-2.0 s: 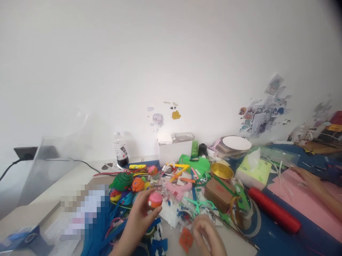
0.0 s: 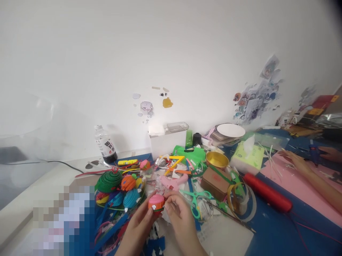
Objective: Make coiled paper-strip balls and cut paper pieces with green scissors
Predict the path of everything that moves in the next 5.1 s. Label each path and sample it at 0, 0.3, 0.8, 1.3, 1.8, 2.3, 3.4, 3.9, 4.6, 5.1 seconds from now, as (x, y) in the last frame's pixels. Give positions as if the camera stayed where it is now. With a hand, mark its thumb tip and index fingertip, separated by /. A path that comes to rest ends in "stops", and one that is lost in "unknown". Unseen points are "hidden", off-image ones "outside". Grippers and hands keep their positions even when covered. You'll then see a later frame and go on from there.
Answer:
pink, orange and green coiled paper ball: (157, 203) (156, 205) (154, 208) (155, 207) (154, 209) (155, 213) outside (158, 228) (151, 241) (163, 209)
left hand: (152, 205)/(156, 192) (155, 208)/(154, 196) (159, 215)/(156, 193) (156, 210)/(155, 195) (148, 208)/(152, 194) (148, 209)/(157, 197) outside (161, 233)/(161, 203) (138, 205)/(147, 198) (163, 224)/(163, 200)
right hand: (167, 203)/(166, 206) (165, 205)/(163, 209) (160, 211)/(158, 214) (161, 212)/(158, 215) (164, 207)/(160, 205) (158, 207)/(159, 203) outside unknown

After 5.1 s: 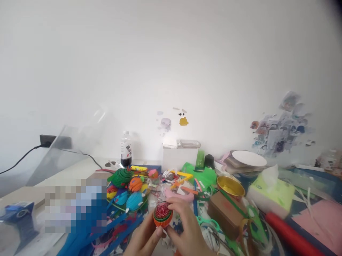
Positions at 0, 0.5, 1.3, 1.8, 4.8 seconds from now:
pink, orange and green coiled paper ball: (163, 214) (162, 222) (162, 221) (161, 223) (159, 224)
left hand: (160, 228)/(164, 207) (158, 234)/(160, 207) (154, 223)/(160, 208) (153, 228)/(161, 206) unknown
right hand: (169, 224)/(166, 210) (166, 227)/(163, 207) (163, 235)/(166, 209) (160, 238)/(164, 206) (169, 224)/(164, 213)

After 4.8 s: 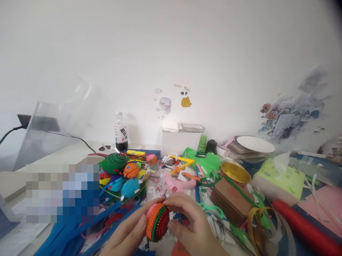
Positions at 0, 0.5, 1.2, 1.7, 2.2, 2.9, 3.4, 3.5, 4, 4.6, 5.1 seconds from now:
pink, orange and green coiled paper ball: (157, 222) (157, 223) (153, 222) (159, 213) (161, 214) (163, 223) (160, 231) (156, 232) outside (128, 228) (122, 236)
right hand: (170, 224)/(163, 207) (167, 224)/(163, 208) (157, 240)/(154, 207) (167, 227)/(159, 201) (166, 225)/(160, 200) (175, 208)/(175, 183) (200, 198)/(196, 201) (202, 216)/(202, 222) outside (151, 249)/(146, 223) (166, 247)/(160, 252)

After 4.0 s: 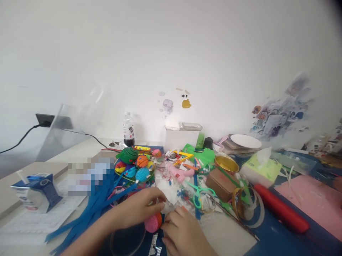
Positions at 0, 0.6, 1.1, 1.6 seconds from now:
pink, orange and green coiled paper ball: (153, 221) (147, 196) (144, 200) (165, 201)
left hand: (161, 202)/(168, 205) (151, 201)/(156, 192) (146, 204)/(155, 196) (168, 206)/(174, 193)
right hand: (164, 237)/(162, 233) (162, 213)/(157, 197) (172, 212)/(169, 215) (193, 229)/(189, 225)

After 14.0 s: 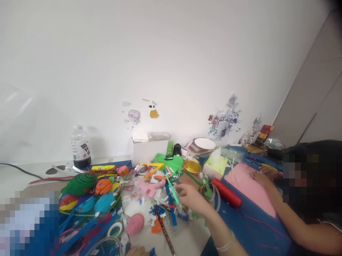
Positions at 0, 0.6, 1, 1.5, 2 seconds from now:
green scissors: (173, 191) (175, 165) (177, 165) (177, 164) (181, 164)
right hand: (182, 199)/(174, 188) (173, 174)/(173, 163) (175, 171)/(172, 162) (178, 171)/(173, 164) (180, 169)/(176, 160)

